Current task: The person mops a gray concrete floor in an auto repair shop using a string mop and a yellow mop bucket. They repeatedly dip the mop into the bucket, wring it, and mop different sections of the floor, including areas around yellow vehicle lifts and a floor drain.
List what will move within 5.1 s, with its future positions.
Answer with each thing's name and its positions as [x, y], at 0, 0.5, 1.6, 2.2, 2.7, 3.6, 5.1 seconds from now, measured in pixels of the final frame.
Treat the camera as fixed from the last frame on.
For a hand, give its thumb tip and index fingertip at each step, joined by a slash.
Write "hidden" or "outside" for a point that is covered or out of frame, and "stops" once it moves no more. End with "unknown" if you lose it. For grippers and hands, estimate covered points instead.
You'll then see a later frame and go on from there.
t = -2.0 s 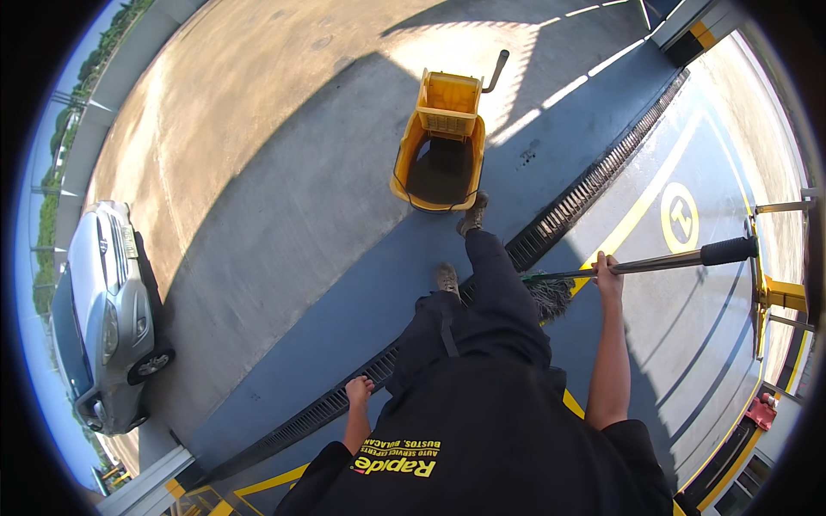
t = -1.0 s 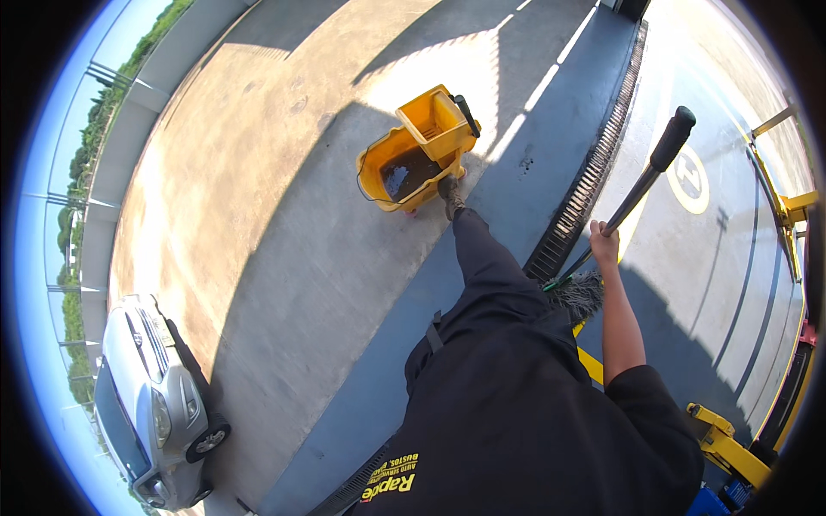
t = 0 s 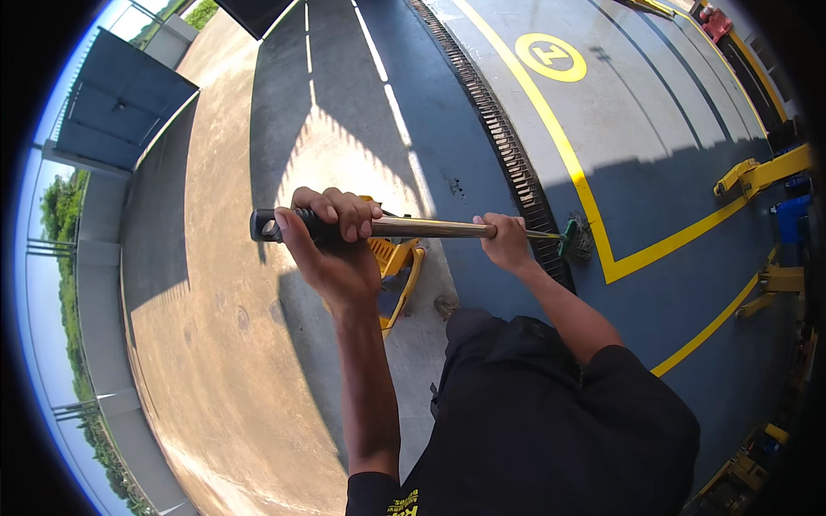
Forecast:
string mop with metal handle: [480, 231] [420, 222] [400, 295] [389, 190] [337, 146] [429, 109] [450, 113]
left hand: [273, 230]/[335, 216] [279, 145]/[287, 178] [198, 300]/[207, 275] [207, 141]/[215, 143] [244, 78]/[265, 82] [359, 56]/[358, 53] [430, 49]/[423, 58]
right hand: [476, 218]/[491, 234] [426, 217]/[429, 222] [414, 270]/[414, 282] [388, 167]/[397, 183] [331, 131]/[333, 142] [410, 109]/[408, 117] [465, 149]/[475, 161]

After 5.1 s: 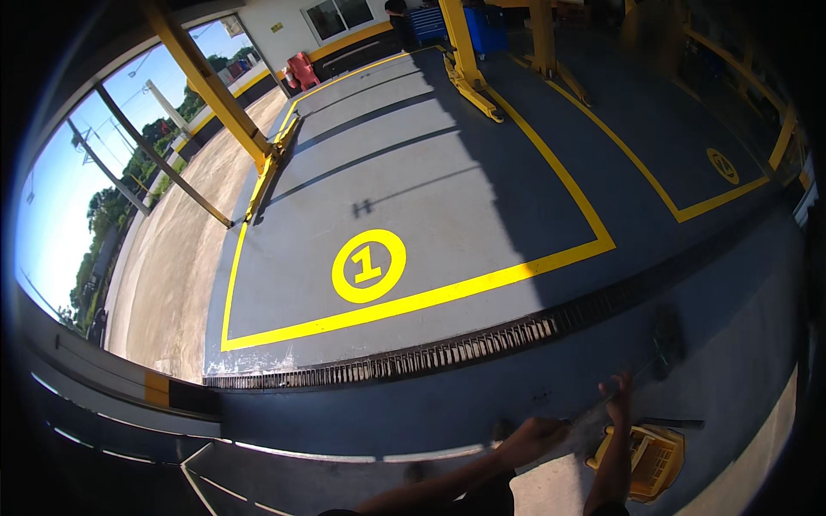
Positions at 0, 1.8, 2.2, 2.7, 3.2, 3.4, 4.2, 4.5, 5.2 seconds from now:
string mop with metal handle: [604, 400] [501, 422] [438, 450] [248, 465] [243, 464] [275, 458] [403, 470] [277, 474] [242, 483]
left hand: [565, 426]/[560, 435] [447, 445]/[437, 445] [343, 466]/[345, 474] [177, 487]/[186, 494] [157, 485]/[165, 490] [172, 455]/[180, 464] [315, 485]/[317, 490] [202, 483]/[209, 489] [144, 491]/[150, 498]
right hand: [598, 386]/[611, 375] [506, 407]/[513, 415] [460, 432]/[475, 439] [277, 468]/[280, 467] [248, 473]/[254, 472] [284, 463]/[289, 462] [437, 455]/[443, 458] [310, 478]/[313, 477] [239, 495]/[242, 494]

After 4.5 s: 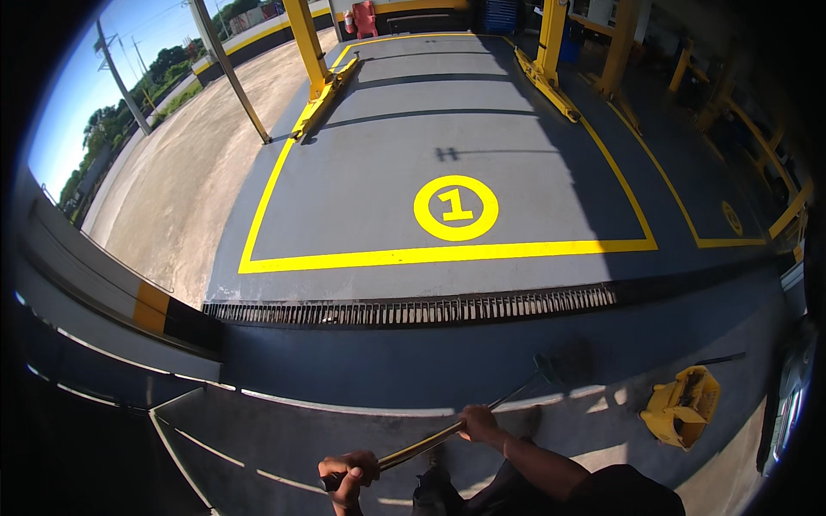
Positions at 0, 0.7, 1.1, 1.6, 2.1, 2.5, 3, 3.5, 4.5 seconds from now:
string mop with metal handle: [467, 422] [373, 457] [604, 380] [596, 388] [296, 429] [209, 428] [261, 418] [534, 424] [171, 423]
left hand: [358, 474]/[360, 484] outside [581, 388]/[566, 394] [544, 400]/[538, 411] [137, 472]/[157, 475] [147, 504]/[163, 499] [84, 416]/[102, 424] [457, 444]/[456, 454] [127, 493]/[135, 500]
right hand: [461, 428]/[464, 426] [343, 478]/[348, 476] [571, 389]/[573, 395] [572, 393]/[578, 396] [313, 444]/[322, 442] [224, 448]/[227, 446] [251, 436]/[260, 436] [538, 413]/[541, 418] [188, 443]/[191, 441]

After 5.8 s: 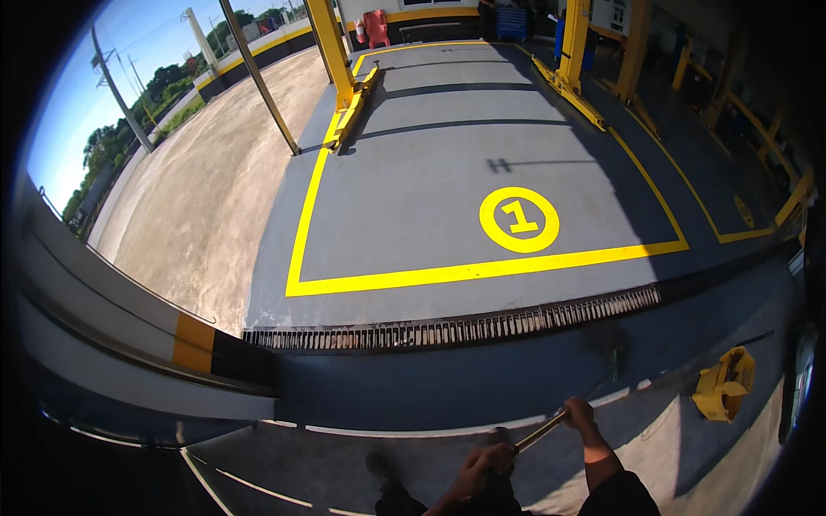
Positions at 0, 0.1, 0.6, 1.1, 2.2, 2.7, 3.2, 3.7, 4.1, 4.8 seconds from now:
string mop with metal handle: [568, 413] [552, 415] [239, 453] [196, 429] [346, 471] [193, 451] [236, 445] [433, 457] [662, 504] [725, 470]
left hand: [495, 457]/[493, 470] [461, 465]/[459, 477] [147, 498]/[162, 513] [144, 495]/[156, 504] [204, 462]/[214, 473] [105, 443]/[114, 450] [131, 451]/[138, 457] [363, 466]/[368, 471] [575, 467]/[586, 436] [681, 467]/[677, 468]
right hand: [560, 408]/[568, 411] [542, 409]/[550, 413] [277, 453]/[284, 457] [220, 443]/[224, 441] [366, 461]/[371, 462] [197, 468]/[200, 465] [239, 452]/[244, 450] [379, 450]/[392, 449] outside unknown

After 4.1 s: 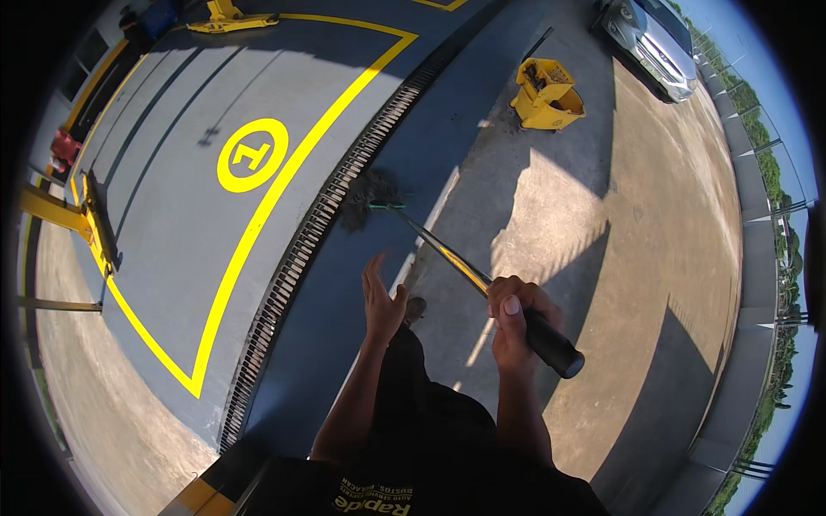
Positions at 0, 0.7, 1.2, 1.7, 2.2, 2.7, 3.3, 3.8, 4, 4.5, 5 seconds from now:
string mop with metal handle: [458, 263] [579, 148] [647, 88] [651, 60] [648, 53] [622, 43] [613, 45] [601, 22] [607, 13] [563, 32] [548, 18]
yellow mop bucket with wringer: [547, 95] [547, 95] [547, 95] [547, 95] [547, 95] [547, 95] [540, 76] [519, 56] [533, 46] [508, 53] [508, 49]
left hand: [407, 287]/[381, 259] [540, 181]/[535, 185] [654, 119]/[648, 118] [654, 82]/[650, 82] [660, 73]/[654, 68] [630, 62]/[627, 61] [617, 59]/[614, 60] [596, 28]/[590, 23] [629, 8]/outside [582, 7]/[585, 14] outside
right hand: [501, 297]/[506, 311] [749, 209]/[739, 214] [736, 110]/[731, 109] [719, 78]/[714, 76] [689, 54]/[685, 52] [650, 35]/[650, 41] [637, 34]/[635, 43] [608, 15]/[612, 18] [593, 16]/[594, 16] [561, 39]/[560, 41] [546, 24]/[544, 25]

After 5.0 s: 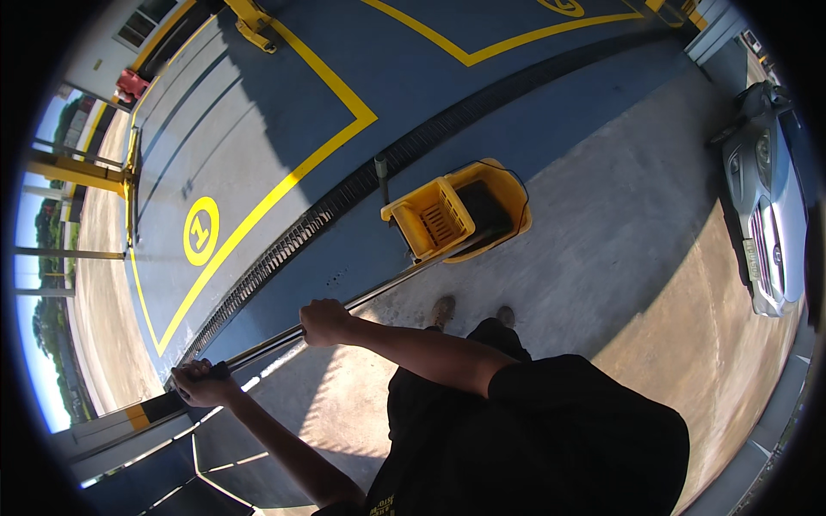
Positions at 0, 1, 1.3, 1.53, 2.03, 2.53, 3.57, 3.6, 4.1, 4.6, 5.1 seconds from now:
string mop with metal handle: [329, 317] [685, 187] [739, 176] [732, 200] [742, 153] [715, 124] [733, 145] [732, 145] [725, 148] [732, 141] [737, 151]
yellow mop bucket with wringer: [456, 213] [575, 168] [595, 172] [602, 175] stops
left hand: [169, 367]/[188, 377] [760, 134]/[744, 135] [791, 284]/[794, 270] unknown
right hand: [311, 331]/[315, 327] [612, 193]/[622, 199] [742, 148]/[742, 162] [724, 183]/[726, 191] [744, 123]/[742, 135] [701, 125]/[698, 124] [721, 152]/[712, 148] [720, 154]/[711, 150] [716, 161]/[707, 157] [727, 160]/[719, 153] [728, 161]/[721, 162]

